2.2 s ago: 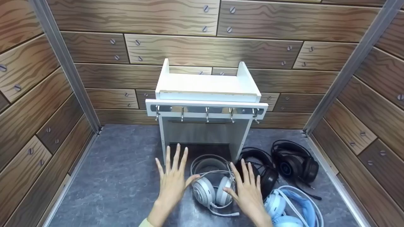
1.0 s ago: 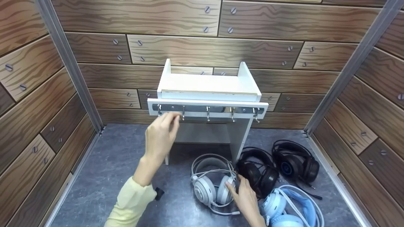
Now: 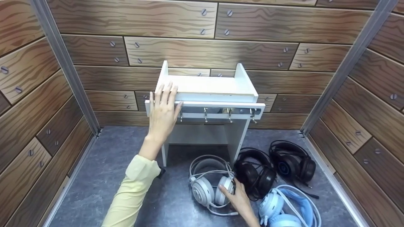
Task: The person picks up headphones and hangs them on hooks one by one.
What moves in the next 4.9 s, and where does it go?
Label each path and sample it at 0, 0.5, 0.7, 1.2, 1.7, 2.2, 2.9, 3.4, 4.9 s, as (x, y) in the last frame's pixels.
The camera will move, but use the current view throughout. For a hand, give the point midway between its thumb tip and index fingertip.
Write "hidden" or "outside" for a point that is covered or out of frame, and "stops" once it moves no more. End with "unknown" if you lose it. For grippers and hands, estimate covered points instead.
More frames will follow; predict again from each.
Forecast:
white-gray headphones: (211, 183) (210, 183) (211, 183) (210, 183) (210, 183) (210, 183) (215, 178) (224, 173) (250, 165)
right hand: (232, 183) (232, 184) (232, 184) (231, 184) (230, 187) (231, 188) (236, 186) (244, 187) (269, 182)

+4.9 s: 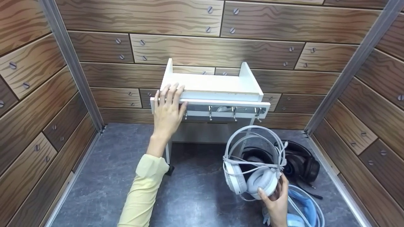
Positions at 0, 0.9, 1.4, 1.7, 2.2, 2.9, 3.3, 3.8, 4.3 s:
white-gray headphones: (254, 164) (258, 158) (257, 155) (256, 154) (255, 153) (252, 149) (252, 147) stops
right hand: (273, 181) (277, 177) (274, 173) (272, 172) (271, 169) (265, 166) (265, 164) (266, 164) (273, 171)

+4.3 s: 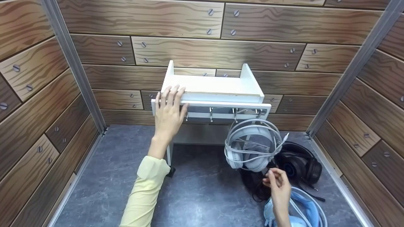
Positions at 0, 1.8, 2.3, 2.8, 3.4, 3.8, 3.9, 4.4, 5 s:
light blue headphones: (295, 211) (293, 212) (293, 213) (293, 214) (289, 211) (285, 209) (285, 209) (277, 207) (268, 204)
right hand: (274, 172) (323, 209) unknown

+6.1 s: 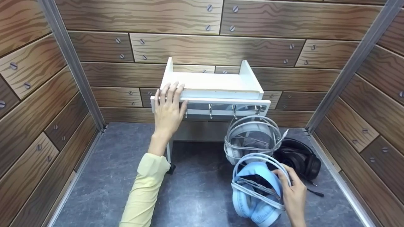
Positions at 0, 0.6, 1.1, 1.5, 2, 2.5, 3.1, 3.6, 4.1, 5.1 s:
light blue headphones: (259, 190) (253, 182) (246, 171) (244, 162) (239, 151) (233, 150) (230, 149) stops
right hand: (281, 170) (275, 162) (269, 151) (269, 142) (263, 131) (255, 131) (254, 135) (258, 142) (268, 148) (281, 161)

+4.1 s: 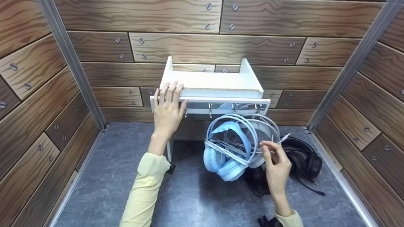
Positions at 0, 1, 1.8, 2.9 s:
black headphones: (261, 172) (261, 172) (264, 172) (268, 183)
right hand: (268, 147) (281, 160) (281, 168) (291, 184)

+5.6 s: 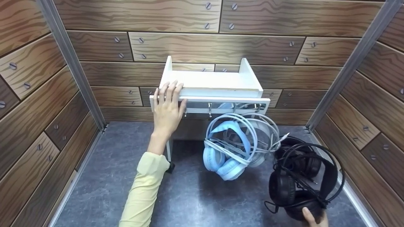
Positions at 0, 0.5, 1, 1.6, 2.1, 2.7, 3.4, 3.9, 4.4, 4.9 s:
black headphones: hidden (295, 180) (278, 176) (255, 172) (240, 166) (225, 158) (205, 151) (198, 149) (190, 151) (189, 151)
left hand: (191, 95) (191, 96) (191, 95) (191, 95) (190, 94) (174, 102) (175, 105) unknown

